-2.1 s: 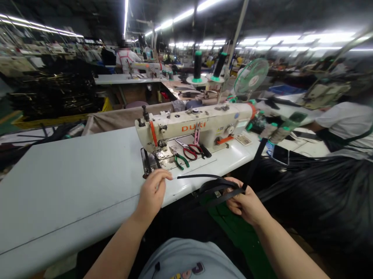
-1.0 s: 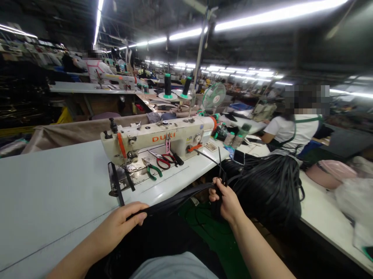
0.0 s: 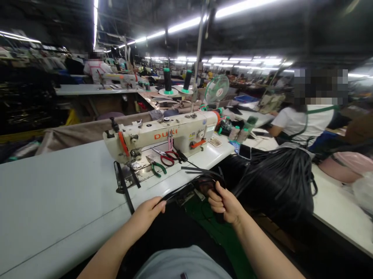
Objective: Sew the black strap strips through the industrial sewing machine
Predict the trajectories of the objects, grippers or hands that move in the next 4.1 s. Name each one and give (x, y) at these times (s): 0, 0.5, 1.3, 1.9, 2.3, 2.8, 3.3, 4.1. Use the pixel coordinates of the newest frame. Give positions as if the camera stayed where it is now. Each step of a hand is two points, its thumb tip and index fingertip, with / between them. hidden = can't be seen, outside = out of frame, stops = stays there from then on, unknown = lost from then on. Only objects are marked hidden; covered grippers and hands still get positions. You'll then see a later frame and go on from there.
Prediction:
bundle of black strap strips: (201, 184) (203, 191) (198, 194) (187, 203) (190, 201) (182, 201) (178, 207) (189, 199)
left hand: (166, 198)/(161, 210) (164, 217)/(153, 229) (174, 221)/(170, 228) (158, 209)/(154, 213) (143, 192)/(140, 193) (147, 191)/(154, 199) (156, 195)/(161, 197) (140, 190)/(144, 195)
right hand: (218, 180)/(219, 195) (216, 177)/(212, 180) (189, 190)/(186, 195) (185, 214)/(185, 220) (195, 212)/(195, 217) (183, 209)/(185, 215) (176, 221)/(177, 227) (183, 210)/(179, 214)

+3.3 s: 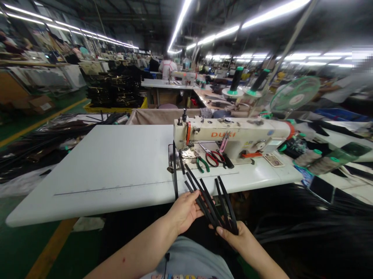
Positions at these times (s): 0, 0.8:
bundle of black strap strips: (220, 213) (236, 212)
left hand: (201, 189)/(204, 194) (190, 179)/(191, 185)
right hand: (216, 226)/(213, 230) (226, 218)/(218, 220)

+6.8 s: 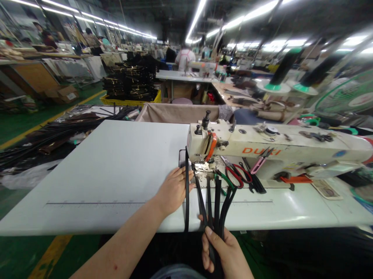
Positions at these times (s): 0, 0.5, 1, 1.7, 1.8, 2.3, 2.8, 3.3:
bundle of black strap strips: (214, 217) (210, 209) (209, 203) (208, 201) (208, 201) (209, 199) (212, 215) (213, 220)
right hand: (205, 223)/(200, 216) (200, 213)/(197, 208) (200, 206)/(196, 201) (199, 204)/(195, 199) (199, 203)/(195, 199) (200, 201)/(196, 199) (203, 221)/(197, 223) (204, 230)/(197, 230)

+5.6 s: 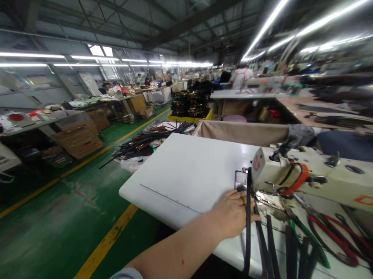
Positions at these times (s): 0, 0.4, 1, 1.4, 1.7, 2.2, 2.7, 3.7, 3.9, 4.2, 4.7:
bundle of black strap strips: hidden outside outside outside outside outside outside outside outside (291, 273) (284, 255)

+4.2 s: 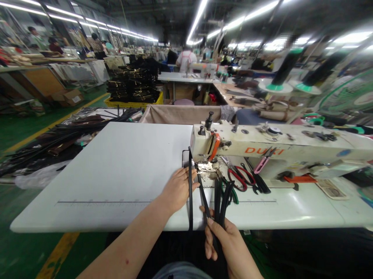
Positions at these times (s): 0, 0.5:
bundle of black strap strips: (217, 213) (213, 203)
right hand: (207, 215)/(202, 208) (203, 205)/(199, 202)

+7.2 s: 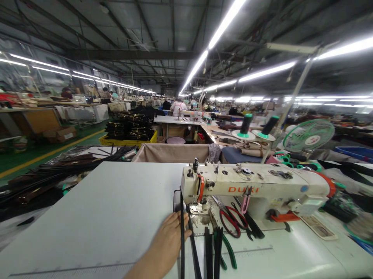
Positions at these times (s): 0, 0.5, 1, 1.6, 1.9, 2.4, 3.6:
bundle of black strap strips: hidden (209, 275) (211, 276) (248, 243) (221, 255) (221, 244) (207, 253)
green-handled pliers: (225, 248) (225, 248) (225, 248) (225, 248) (222, 239) (223, 224) (222, 230)

